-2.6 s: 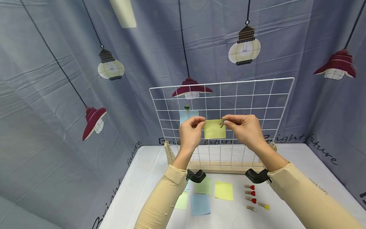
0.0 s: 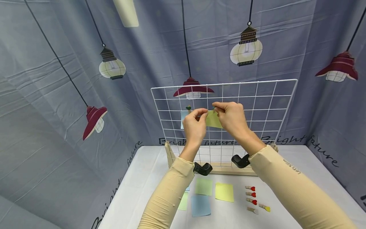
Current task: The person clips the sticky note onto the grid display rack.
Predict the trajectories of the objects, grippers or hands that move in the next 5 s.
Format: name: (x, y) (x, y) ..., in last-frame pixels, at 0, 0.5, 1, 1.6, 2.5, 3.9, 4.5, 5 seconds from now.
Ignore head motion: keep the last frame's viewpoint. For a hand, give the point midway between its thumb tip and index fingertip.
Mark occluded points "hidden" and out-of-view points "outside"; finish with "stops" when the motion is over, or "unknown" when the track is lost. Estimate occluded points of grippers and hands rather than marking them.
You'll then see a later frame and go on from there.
left hand: (212, 111) (212, 111) (211, 113) (216, 117) (209, 131) (197, 148) (189, 151) (184, 155)
right hand: (218, 105) (219, 105) (223, 106) (221, 116) (229, 133) (242, 148) (254, 154) (263, 158)

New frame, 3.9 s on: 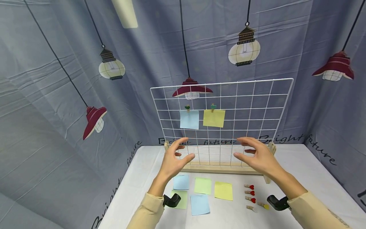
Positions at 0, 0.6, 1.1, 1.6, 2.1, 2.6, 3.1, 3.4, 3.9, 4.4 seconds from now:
left hand: (196, 147) (189, 150) (183, 154) (181, 158) (179, 168) (177, 177) (177, 185) (177, 186) (179, 191) (179, 194)
right hand: (241, 147) (252, 152) (261, 156) (262, 159) (262, 161) (260, 163) (261, 165) (260, 166) stops

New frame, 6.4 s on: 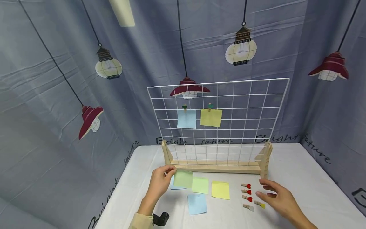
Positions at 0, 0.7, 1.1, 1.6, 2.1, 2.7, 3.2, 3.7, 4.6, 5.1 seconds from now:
light green sticky note: (184, 179) (188, 176) (189, 176) (190, 176) (195, 176) (202, 173) (213, 165) (222, 156) (232, 140) (236, 134)
wooden clip with yellow heart: (260, 204) (260, 204) (260, 204) (260, 205) (262, 201) (261, 181) (259, 165) (256, 153) (252, 140) (249, 128)
left hand: (181, 171) (185, 167) (185, 167) (186, 167) (192, 166) (200, 163) (210, 156) (219, 147) (228, 131) (232, 125)
right hand: (261, 186) (264, 199) (265, 204) (267, 207) (267, 201) (265, 180) (262, 164) (259, 151) (256, 139) (255, 126)

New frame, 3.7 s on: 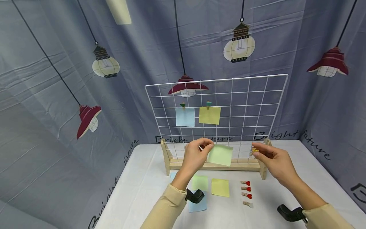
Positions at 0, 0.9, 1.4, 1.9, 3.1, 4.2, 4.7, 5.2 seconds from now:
light green sticky note: (221, 155) (231, 138) (234, 132) (237, 126) (238, 117) stops
wooden clip with yellow heart: (254, 151) (251, 138) (248, 126) (244, 120) (241, 104) (238, 104) stops
left hand: (218, 145) (227, 129) (230, 123) (232, 117) (233, 107) (233, 108) (232, 109) (230, 111)
right hand: (258, 149) (255, 137) (254, 124) (249, 117) (248, 101) (241, 101) (243, 101) (246, 101)

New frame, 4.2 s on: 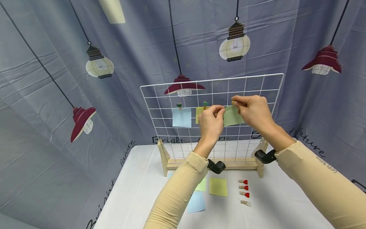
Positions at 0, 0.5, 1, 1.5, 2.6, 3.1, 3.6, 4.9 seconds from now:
left hand: (229, 108) (228, 109) (226, 111) (223, 117) (215, 130) (207, 139) (197, 144) (179, 155)
right hand: (238, 101) (239, 100) (242, 100) (245, 108) (240, 134) (242, 142) (243, 149) (256, 158)

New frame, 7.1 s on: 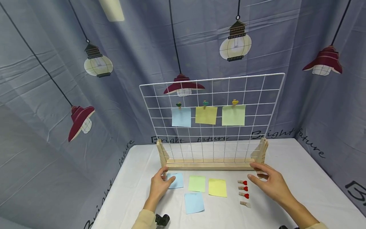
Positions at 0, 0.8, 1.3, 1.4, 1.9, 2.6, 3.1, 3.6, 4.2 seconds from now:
right hand: (253, 169) (253, 172) (254, 173) (253, 173) (252, 174) (252, 174) (252, 176) (252, 177) (252, 182)

